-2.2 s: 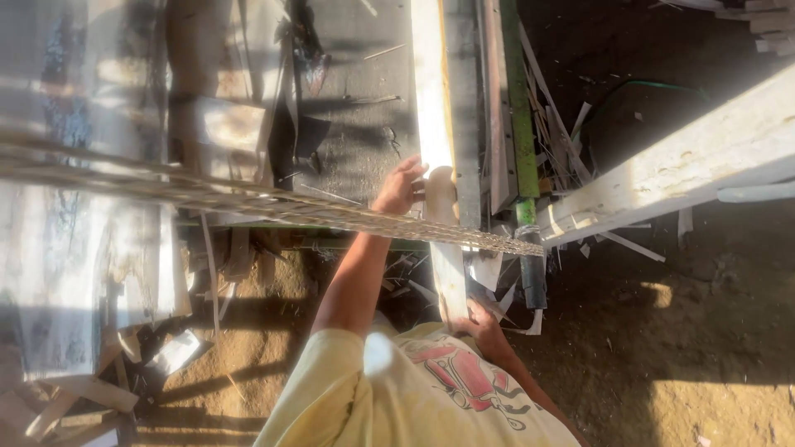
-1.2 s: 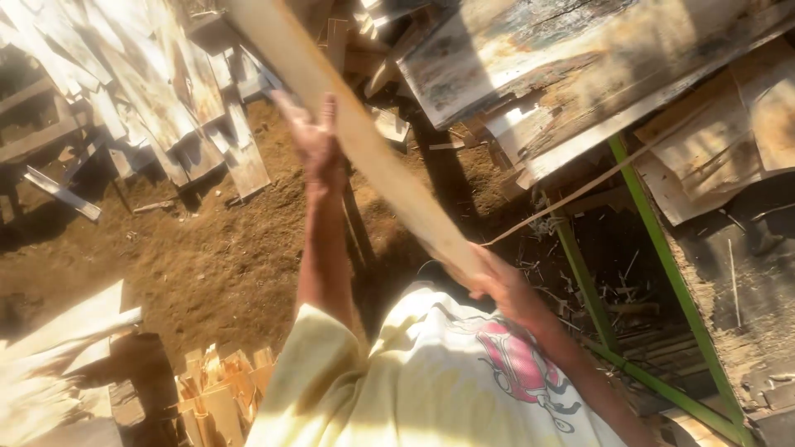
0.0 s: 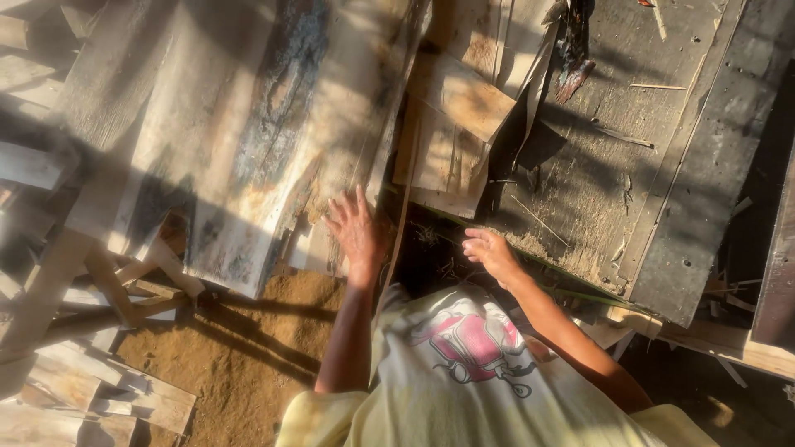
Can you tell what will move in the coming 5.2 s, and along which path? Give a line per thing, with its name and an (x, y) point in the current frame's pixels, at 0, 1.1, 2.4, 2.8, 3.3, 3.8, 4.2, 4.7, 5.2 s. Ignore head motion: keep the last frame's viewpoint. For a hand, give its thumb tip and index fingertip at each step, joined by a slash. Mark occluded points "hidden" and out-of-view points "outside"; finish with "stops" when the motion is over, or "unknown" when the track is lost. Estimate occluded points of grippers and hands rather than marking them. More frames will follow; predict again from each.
veneer sheet with grey and red bark patch: (280, 93) (311, 96) (324, 67) (341, 47) outside (559, 85) (565, 92) (555, 81) (529, 67)
left hand: (373, 220)/(357, 187) (244, 259)/(213, 275) (304, 298)/(298, 286) (348, 285)/(350, 272) (438, 234)/(444, 232) (465, 248)/(471, 248) (462, 246)/(467, 249) (476, 254)/(475, 249) (365, 261)/(350, 252)
right hand: (465, 250)/(463, 237) (410, 206)/(422, 183) (416, 148)/(425, 140) (433, 65)/(432, 44) (676, 124)/(684, 112) (604, 201)/(609, 195) (594, 207)/(620, 200) (601, 192)/(615, 179) (496, 147)/(504, 127)

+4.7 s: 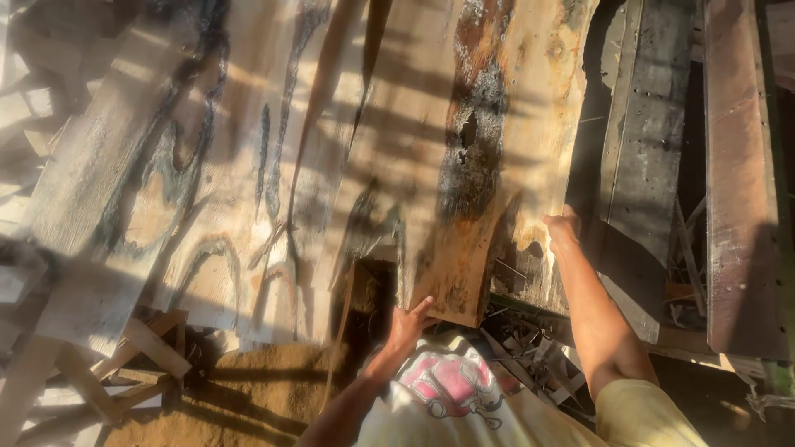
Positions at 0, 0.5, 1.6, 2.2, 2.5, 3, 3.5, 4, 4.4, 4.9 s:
veneer sheet with grey and red bark patch: (472, 127) (426, 125) stops
veneer sheet with twin reddish knots: (248, 155) (248, 155) (267, 197) (238, 184) (236, 169) (371, 166) (395, 179) (385, 183) (391, 189) (393, 190)
left hand: (428, 297)/(429, 291) (316, 324)/(301, 315) (236, 351)/(233, 349) (202, 349)/(199, 346) (193, 362)/(190, 340) (370, 333)/(371, 313) (330, 311)/(297, 301) (321, 296)/(286, 286) (319, 294)/(304, 286) (320, 298)/(306, 275)
right hand: (541, 215)/(552, 201) (433, 189)/(438, 169) (298, 220)/(316, 216) (256, 209)/(273, 214) (226, 157)/(250, 170) (449, 170)/(446, 168) (451, 207)/(454, 187) (347, 236)/(348, 205) (406, 226)/(418, 198) (469, 239)/(491, 221)

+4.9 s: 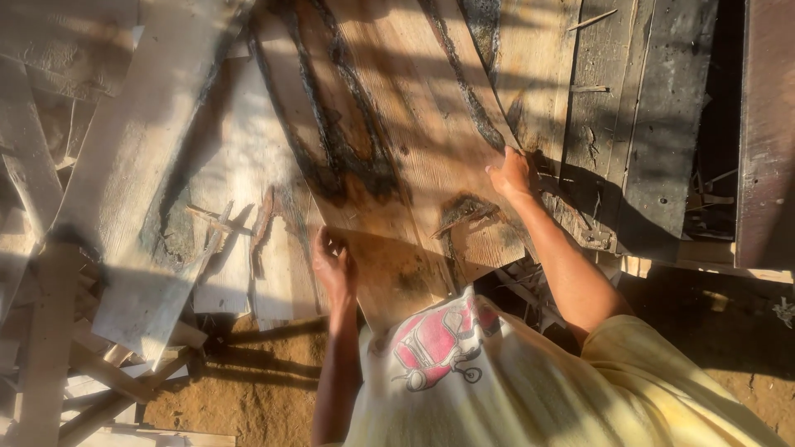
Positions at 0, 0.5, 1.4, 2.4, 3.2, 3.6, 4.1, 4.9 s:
veneer sheet with twin reddish knots: (397, 124) (379, 122) (374, 88) (417, 104) (402, 99) (431, 73) (440, 56) (443, 61)
veneer sheet with long dark-edged hole: hidden hidden (262, 132) (207, 162) (198, 184) (196, 199) (188, 201) (186, 185)
small curved bark-edged veneer scrap: hidden hidden hidden (555, 197) (583, 173) (631, 138) (645, 104) (591, 60)
left hand: (345, 249)/(327, 228) (411, 240)/(374, 206) (218, 139)/(220, 139) (319, 212)/(289, 195) (304, 208)/(283, 190) (305, 204)/(273, 190) (297, 214)/(267, 199) (264, 34)/(263, 43)
right hand: (488, 169)/(509, 147) (476, 152)/(494, 135) (395, 161)/(402, 136) (517, 219)/(538, 216) (505, 202)/(507, 190) (549, 165)/(558, 152) (563, 138)/(574, 121) (487, 111)/(520, 82)

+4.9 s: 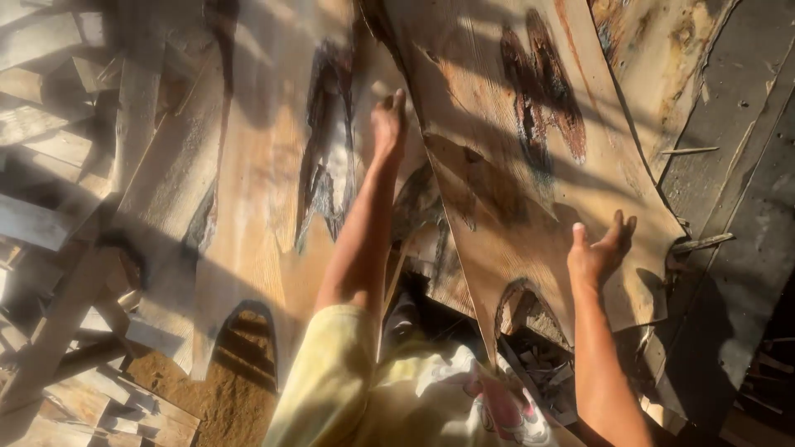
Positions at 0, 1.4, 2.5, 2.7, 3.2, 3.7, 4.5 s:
veneer sheet with twin reddish knots: (540, 155) (540, 155) (593, 83) (580, 75) (600, 97) (600, 97) (619, 158)
veneer sheet with long dark-edged hole: (280, 192) (288, 62) (260, 27) (250, 28) (267, 52) (327, 58) (275, 228)
left hand: (398, 88)/(393, 94) (372, 23)/(368, 19) (328, 18)/(338, 10) (327, 27)/(338, 21) (341, 61)/(352, 57) (358, 79)/(369, 78) (507, 293)/(500, 298)
right hand: (581, 223)/(628, 210) (420, 56)/(444, 9) outside outside (383, 10)/(384, 14) (441, 144)/(451, 113) (606, 310)/(634, 303)

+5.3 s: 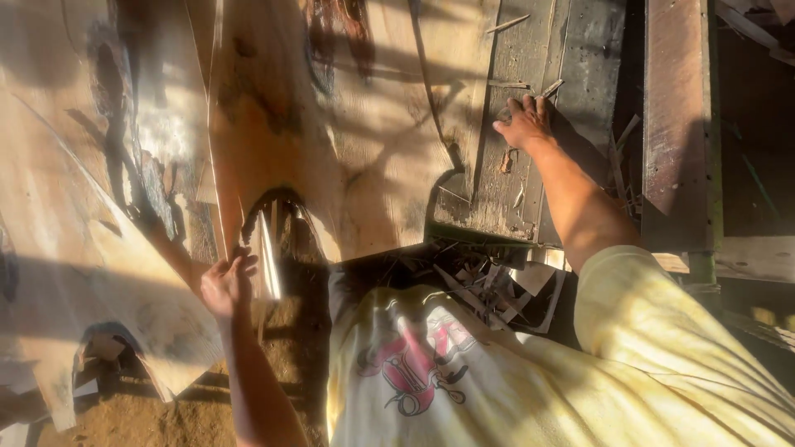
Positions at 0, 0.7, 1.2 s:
veneer sheet with twin reddish knots: (329, 99) (302, 82) (276, 99)
small curved bark-edged veneer scrap: (528, 122) (477, 281) hidden
left hand: (240, 251)/(249, 248) (226, 196)/(223, 207) (205, 232)/(213, 228)
right hand: (496, 124)/(512, 94) (465, 289)/(471, 268) (417, 237)/(410, 232)

